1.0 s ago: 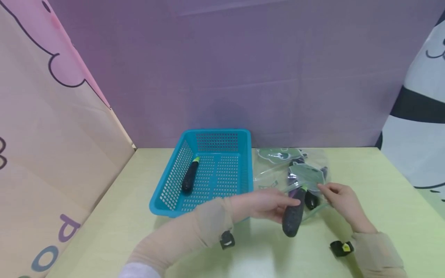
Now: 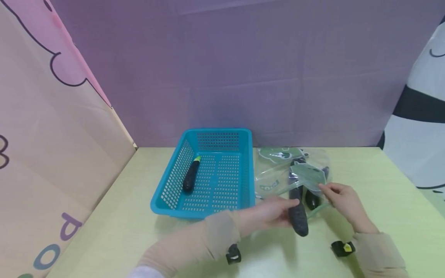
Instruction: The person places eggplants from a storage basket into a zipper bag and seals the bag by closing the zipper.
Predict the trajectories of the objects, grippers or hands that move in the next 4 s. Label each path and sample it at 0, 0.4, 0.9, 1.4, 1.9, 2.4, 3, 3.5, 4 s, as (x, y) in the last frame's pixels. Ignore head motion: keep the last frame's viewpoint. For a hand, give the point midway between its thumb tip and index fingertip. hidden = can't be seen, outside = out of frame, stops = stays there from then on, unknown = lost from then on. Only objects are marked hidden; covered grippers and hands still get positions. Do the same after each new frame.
matte dark purple eggplant: (297, 212) (296, 210) (296, 205) (301, 201) (296, 196) (290, 191) (284, 185) (283, 182) (282, 180)
left hand: (301, 205) (300, 202) (297, 195) (299, 190) (293, 188) (291, 187) (287, 187) unknown

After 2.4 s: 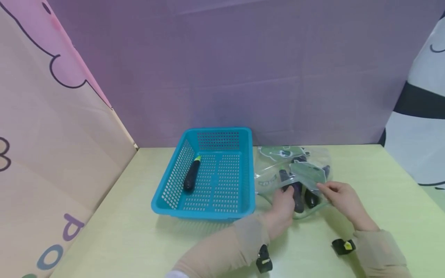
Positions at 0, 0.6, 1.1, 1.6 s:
matte dark purple eggplant: (291, 189) (284, 183) (283, 181) (283, 179)

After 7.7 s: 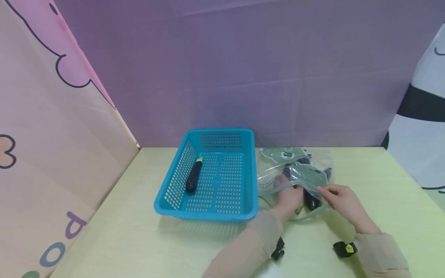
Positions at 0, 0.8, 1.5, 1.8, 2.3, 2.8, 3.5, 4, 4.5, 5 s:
left hand: (294, 178) (306, 196) (309, 205) (309, 203) (311, 203) (309, 203) (296, 191) (283, 180) (276, 174) (265, 159)

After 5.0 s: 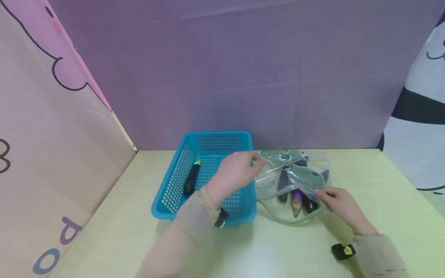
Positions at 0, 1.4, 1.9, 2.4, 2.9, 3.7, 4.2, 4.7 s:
left hand: (263, 161) (226, 161) (219, 156) (213, 157) (205, 156) (205, 167) (202, 172) (200, 172)

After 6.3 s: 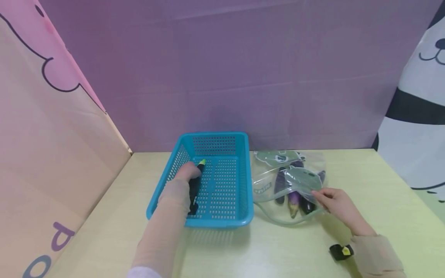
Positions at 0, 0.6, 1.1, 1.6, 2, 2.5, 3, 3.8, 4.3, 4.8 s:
glossy black eggplant with bright green stem: (196, 178) (204, 173) (209, 165) (210, 157) (211, 153) (211, 150) (210, 148) (212, 145) (217, 144) (228, 145)
left hand: (200, 174) (204, 166) (209, 160) (210, 151) (212, 147) (211, 144) (210, 142) (211, 139) (217, 138) (228, 139)

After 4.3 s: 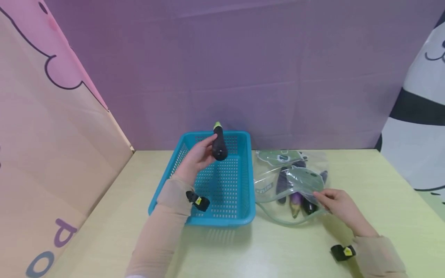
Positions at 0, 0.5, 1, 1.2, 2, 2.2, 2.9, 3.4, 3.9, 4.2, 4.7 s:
glossy black eggplant with bright green stem: (219, 143) (230, 144) (235, 145) (237, 144) (258, 154) (264, 157) (280, 167) (288, 176) (297, 187) (300, 197) (299, 211)
left hand: (219, 137) (230, 138) (235, 138) (237, 137) (259, 146) (266, 149) (282, 159) (290, 167) (298, 177) (302, 187) (302, 198)

